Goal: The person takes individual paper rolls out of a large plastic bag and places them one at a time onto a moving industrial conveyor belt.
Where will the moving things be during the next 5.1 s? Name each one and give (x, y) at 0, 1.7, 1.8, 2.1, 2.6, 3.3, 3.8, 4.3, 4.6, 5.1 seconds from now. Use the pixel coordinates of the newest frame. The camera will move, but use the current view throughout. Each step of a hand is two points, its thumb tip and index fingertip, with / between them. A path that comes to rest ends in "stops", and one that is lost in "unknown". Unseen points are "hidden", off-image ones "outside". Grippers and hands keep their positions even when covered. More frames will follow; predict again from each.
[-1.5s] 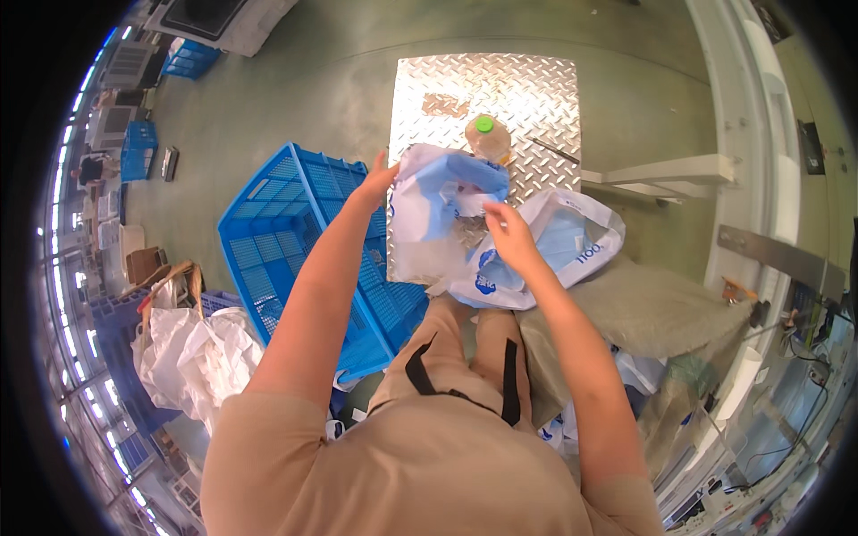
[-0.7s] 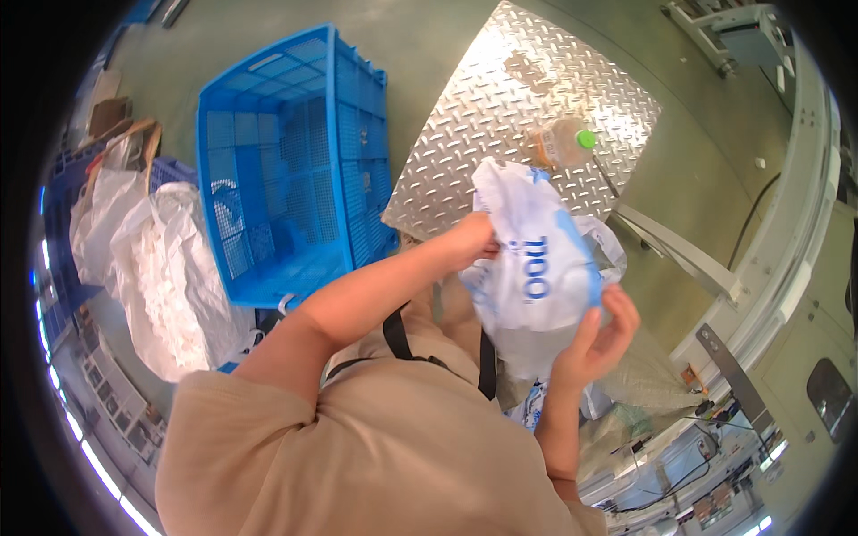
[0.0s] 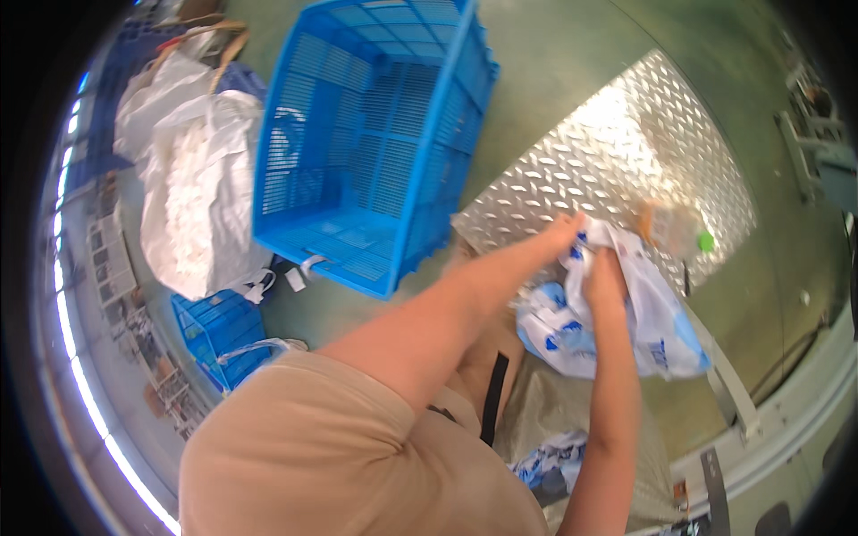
white and blue printed plastic bag: (635, 301) (565, 476) (557, 472) (576, 424) (576, 439) (585, 420) (590, 406) outside (560, 463) (547, 415)
left hand: (580, 212)/(580, 226) (595, 321)/(597, 338) (593, 318)/(597, 337) (643, 336)/(634, 351) (671, 386)/(657, 391) (673, 353)/(661, 361) (667, 345)/(655, 353) outside/(616, 531) (586, 491)/(600, 428) (504, 399)/(506, 387)
right hand: (582, 267)/(595, 248) outside outside outside outside outside outside outside (592, 437)/(622, 414) (501, 406)/(525, 370)

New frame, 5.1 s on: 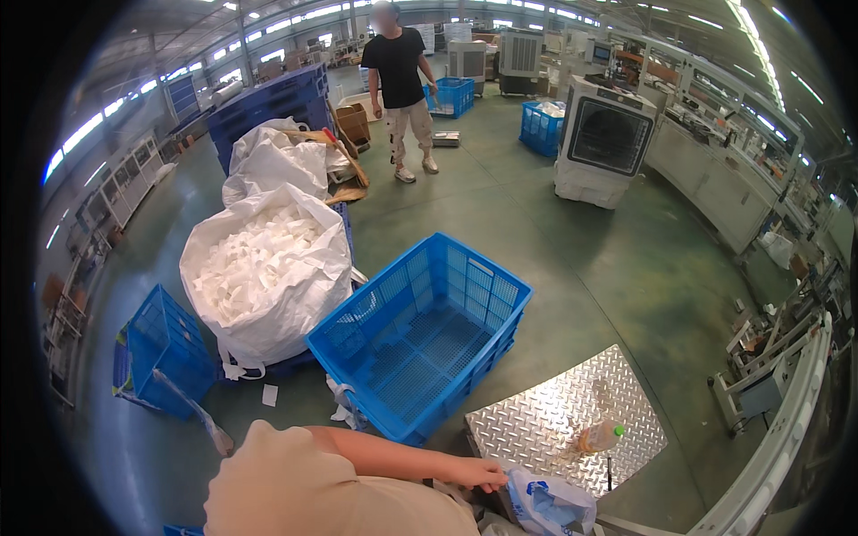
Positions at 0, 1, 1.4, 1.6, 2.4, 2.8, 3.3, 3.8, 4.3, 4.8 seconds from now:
empty blue plastic crate: (420, 335) (420, 343) (430, 333) (432, 317) (413, 225) (401, 203) stops
left hand: (505, 479)/(498, 484) (368, 397)/(367, 410) (399, 399)/(401, 404) (426, 371)/(428, 380) (403, 213)/(407, 221) (418, 236)/(420, 241) (451, 221)/(450, 226) (474, 159)/(475, 162) (482, 155)/(483, 157) (483, 128)/(483, 130)
right hand: (479, 514)/(496, 499) outside (449, 440)/(473, 451) (462, 392)/(482, 400) (467, 236)/(469, 244) (559, 337)/(558, 341) (556, 194)/(555, 197) (521, 164)/(521, 168) (543, 132)/(545, 132) (541, 130)/(544, 132)

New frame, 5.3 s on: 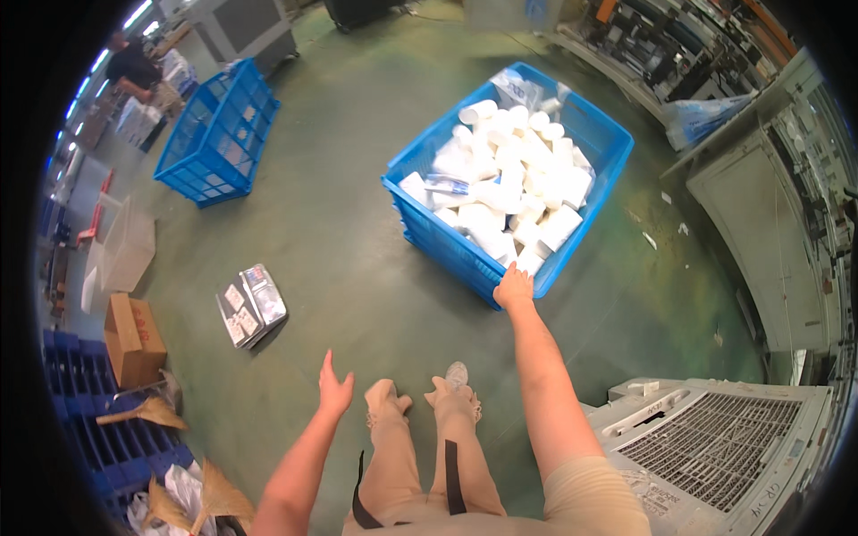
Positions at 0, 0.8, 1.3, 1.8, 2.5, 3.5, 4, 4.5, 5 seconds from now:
blue crate full of paper rolls: (507, 181) (506, 221) (496, 269) (477, 302) (476, 293) (442, 353) (407, 450) (353, 535) (322, 524)
left hand: (351, 375)/(328, 349) (435, 277)/(440, 271) (427, 390)/(427, 387) (436, 415)/(433, 413) (437, 425)/(432, 418) (444, 516)/(438, 500) outside unknown
right hand: (502, 290)/(512, 272) (471, 318)/(476, 313) (469, 427)/(471, 421) (492, 448)/(491, 441) (494, 463)/(499, 443) outside/(510, 508) outside outside unknown

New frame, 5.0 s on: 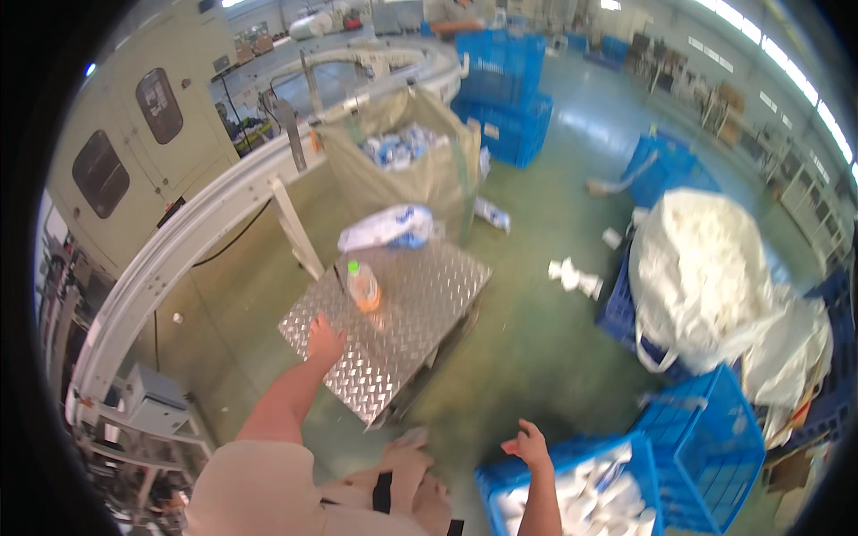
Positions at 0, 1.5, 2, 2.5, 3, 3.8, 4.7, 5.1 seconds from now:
blue crate full of paper rolls: (576, 498) (576, 498) (576, 498) (576, 498) (576, 498) (571, 525) (565, 506) (562, 511)
plastic bottle with green cap: (363, 287) (314, 284) (306, 307) (310, 318) stops
left hand: (345, 336)/(321, 312) (336, 294)/(321, 292) (320, 325)/(296, 318) (373, 386)/(374, 392) (446, 451)/(446, 449) (465, 493)/(457, 496) outside outside
right hand: (520, 437)/(517, 429) (471, 464)/(484, 457) (474, 497)/(489, 491) outside outside outside outside outside

